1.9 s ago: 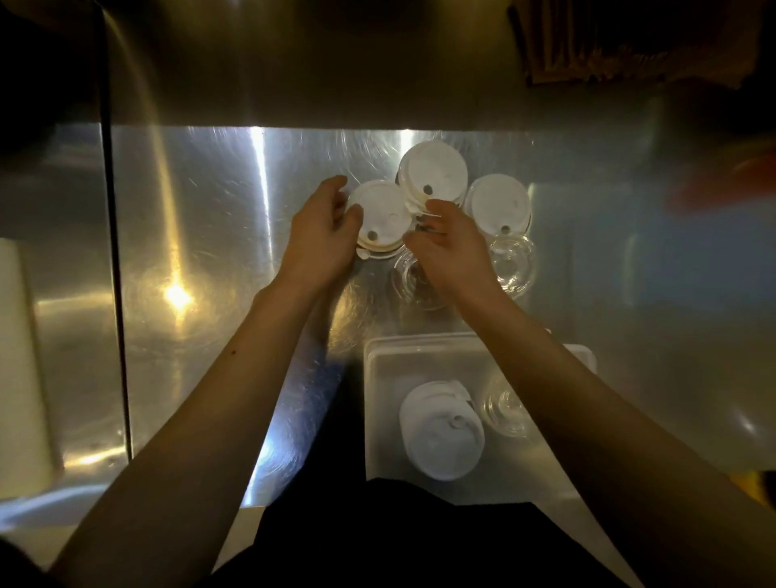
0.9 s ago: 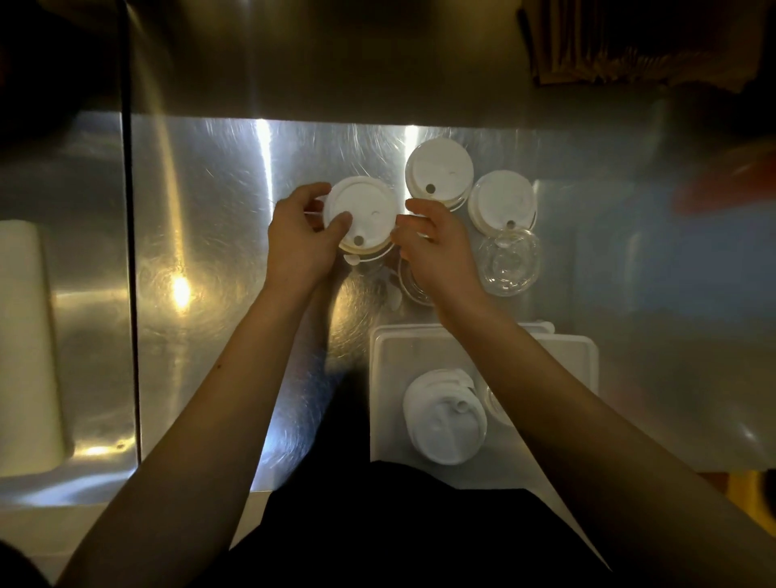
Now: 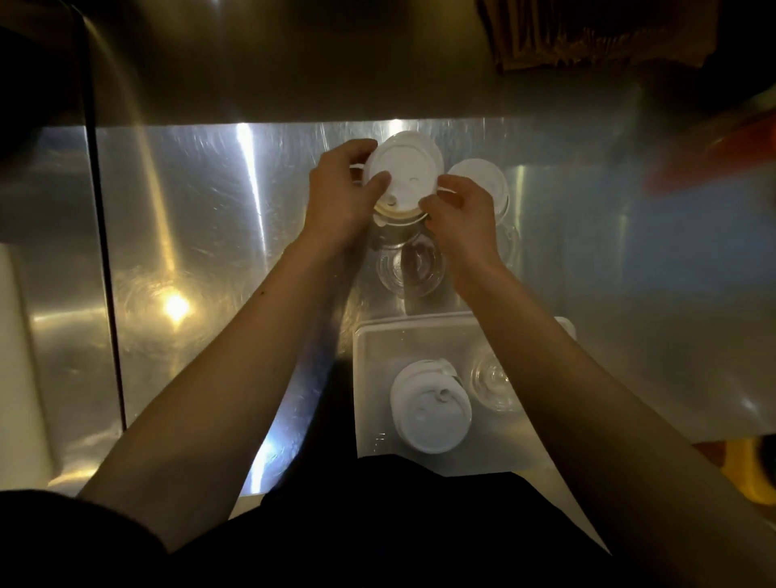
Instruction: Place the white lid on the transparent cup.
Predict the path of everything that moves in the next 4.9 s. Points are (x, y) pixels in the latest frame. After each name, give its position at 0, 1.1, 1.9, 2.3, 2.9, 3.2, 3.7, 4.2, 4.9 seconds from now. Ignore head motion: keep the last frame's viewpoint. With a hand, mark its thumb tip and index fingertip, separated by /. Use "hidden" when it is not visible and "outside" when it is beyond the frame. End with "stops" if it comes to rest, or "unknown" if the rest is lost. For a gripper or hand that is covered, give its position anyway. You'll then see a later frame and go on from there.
white plastic cup lid: (403, 175) (401, 168) (369, 209) (369, 208) (368, 211) (369, 212) (373, 221) stops
left hand: (387, 171)/(372, 142) (390, 163)/(375, 142) (354, 211)/(340, 193) (355, 210)/(337, 194) (358, 215)/(336, 198) (357, 217)/(336, 201) (356, 195)/(337, 172) (452, 172)/(435, 146) (465, 196)/(447, 167)
right hand: (424, 199)/(438, 179) (422, 188)/(431, 169) (396, 215)/(401, 200) (396, 211)/(398, 193) (396, 211)/(393, 194) (396, 210)/(393, 195) (420, 196)/(425, 178) (504, 177)/(517, 156) (503, 201)/(516, 173)

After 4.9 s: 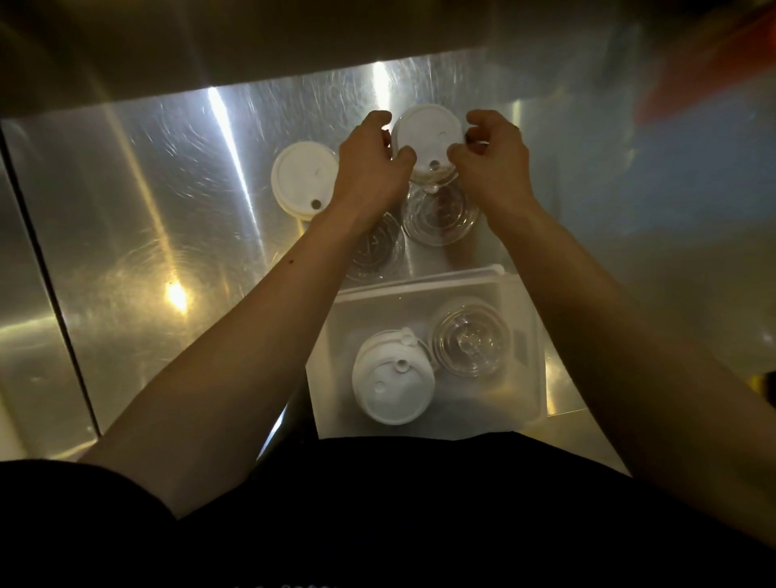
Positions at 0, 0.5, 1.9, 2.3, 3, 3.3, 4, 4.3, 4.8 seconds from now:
white plastic cup lid: (428, 142) (421, 127) (312, 135) (293, 152) (304, 174) (304, 178) (298, 179) stops
left hand: (410, 150)/(389, 119) (400, 144)/(385, 117) (285, 143)/(260, 122) (277, 169)/(244, 142) (289, 188)/(261, 162) (289, 196)/(266, 171) (281, 197)/(261, 171) (278, 196)/(261, 171) (276, 189)/(250, 163)
right hand: (454, 151)/(468, 117) (458, 151)/(466, 111) (348, 143)/(361, 101) (323, 160)/(339, 123) (334, 178)/(335, 155) (334, 185)/(336, 161) (330, 184)/(331, 160) stops

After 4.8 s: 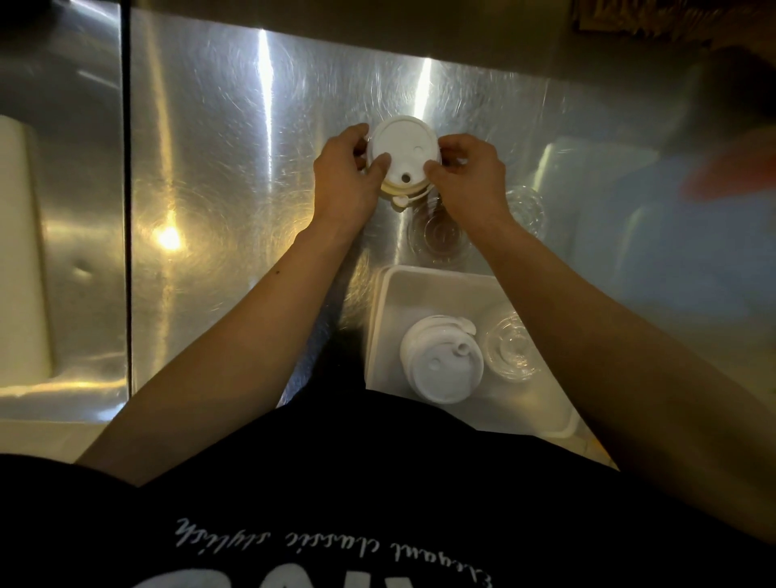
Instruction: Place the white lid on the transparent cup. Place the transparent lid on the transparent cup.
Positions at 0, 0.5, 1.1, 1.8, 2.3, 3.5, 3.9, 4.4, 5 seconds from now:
transparent plastic cup lid: (438, 230) (438, 230) (438, 230) (446, 231) (448, 229) (501, 190) (535, 198) (529, 216) (523, 219)
left hand: (386, 157)/(365, 126) (387, 163)/(371, 139) (411, 220)/(399, 198) (424, 225)/(415, 206) (427, 223)/(418, 202) (476, 188)/(466, 151) (519, 203)/(507, 164) (512, 215)/(502, 183) (502, 221)/(497, 194)
right hand: (429, 165)/(436, 145) (447, 174)/(462, 147) (469, 223)/(482, 192) (473, 234)/(477, 207) (475, 232)/(477, 203) (525, 192)/(552, 160) (561, 200)/(575, 173) (557, 214)/(561, 191) (555, 227)/(555, 202)

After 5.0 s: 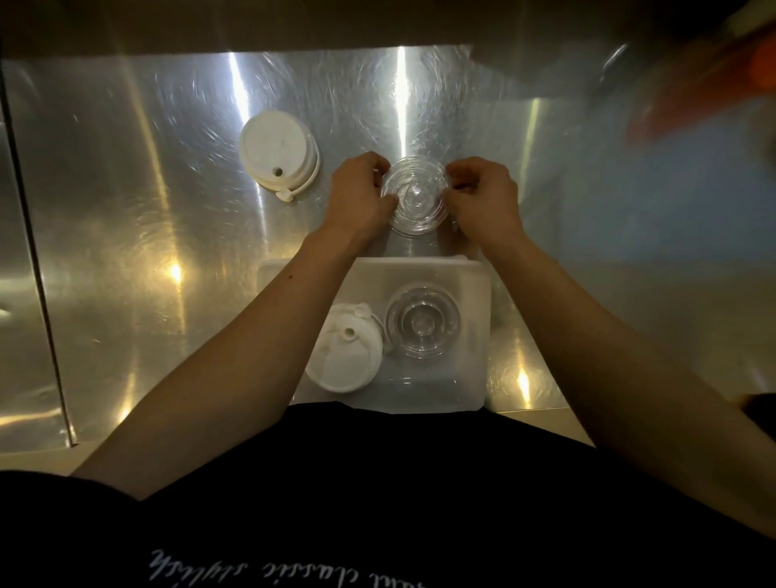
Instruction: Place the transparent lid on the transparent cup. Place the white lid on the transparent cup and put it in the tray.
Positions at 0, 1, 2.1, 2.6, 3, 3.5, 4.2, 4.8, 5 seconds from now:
white plastic cup lid: (278, 149) (278, 149) (278, 149) (278, 149) (279, 151) (283, 161) (278, 170) (288, 221) (308, 256)
left hand: (392, 199)/(385, 173) (392, 199)/(389, 170) (296, 169)/(281, 138) (241, 162)/(213, 131) (250, 163)/(228, 138) (259, 172)/(245, 157) (247, 182)/(230, 157) (256, 236)/(241, 207) (279, 276)/(263, 244)
right hand: (450, 196)/(446, 170) (452, 200)/(447, 176) (381, 164)/(393, 128) (307, 152)/(329, 112) (298, 154)/(322, 132) (299, 166)/(315, 152) (298, 180)/(316, 159) (320, 227)/(328, 209) (340, 263)/(344, 248)

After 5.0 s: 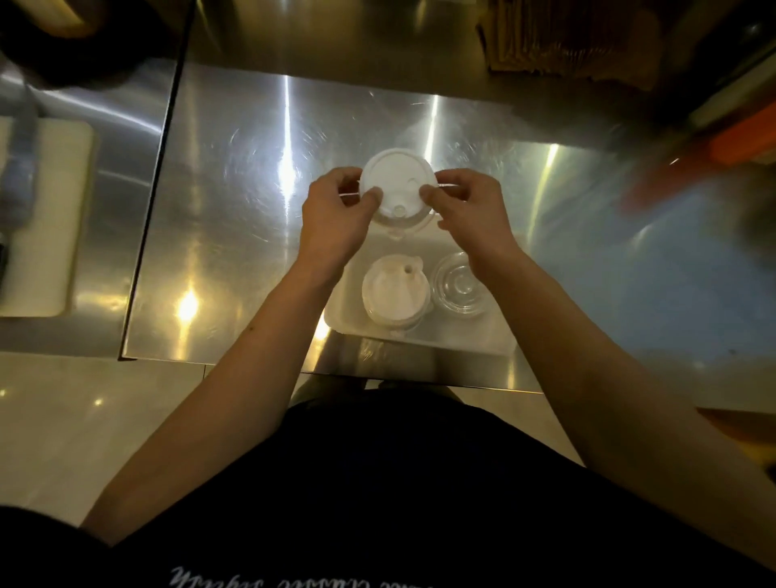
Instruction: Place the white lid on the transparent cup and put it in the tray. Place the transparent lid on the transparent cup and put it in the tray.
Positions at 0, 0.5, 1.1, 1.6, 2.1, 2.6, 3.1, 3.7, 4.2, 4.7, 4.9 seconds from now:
white plastic cup lid: (398, 186) (402, 246) (398, 271) (400, 284) (397, 285) (397, 296) stops
transparent plastic cup lid: (464, 192) (464, 192) (464, 192) (464, 192) (464, 192) (464, 192) (464, 192) (464, 193) (459, 198) (466, 174) (472, 179)
left hand: (376, 192)/(364, 176) (382, 248)/(371, 226) (381, 278)/(374, 256) (386, 290)/(377, 259) (387, 291)/(373, 254) (395, 235)/(383, 207) (434, 167)/(421, 136) (451, 181)/(442, 162) (446, 182)/(444, 162) (444, 163)/(449, 143) (446, 169)/(455, 141)
right hand: (424, 188)/(429, 179) (428, 252)/(435, 241) (421, 278)/(431, 269) (417, 294)/(430, 278) (414, 294)/(431, 274) (441, 252)/(456, 230) (468, 186)/(493, 152) (478, 190)/(498, 172) (479, 188)/(489, 182) (491, 173)/(497, 162) (497, 182)/(505, 166)

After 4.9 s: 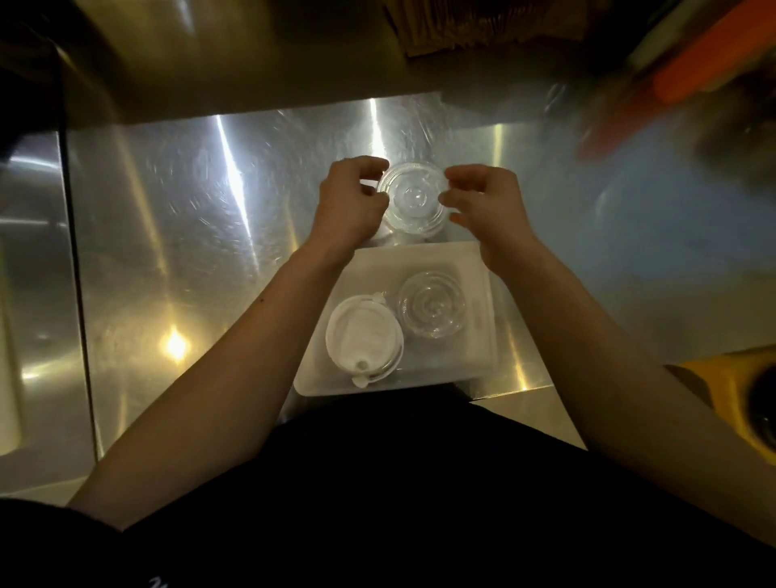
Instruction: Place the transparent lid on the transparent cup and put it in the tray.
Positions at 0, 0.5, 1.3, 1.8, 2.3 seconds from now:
transparent plastic cup lid: (413, 198) (437, 264) (446, 304) stops
left hand: (383, 197)/(385, 162) (406, 251)/(412, 219) (416, 282)/(432, 254) stops
right hand: (440, 199)/(445, 176) (470, 278)/(472, 246) (463, 318)/(481, 286) (444, 327)/(465, 296) (438, 329)/(463, 301)

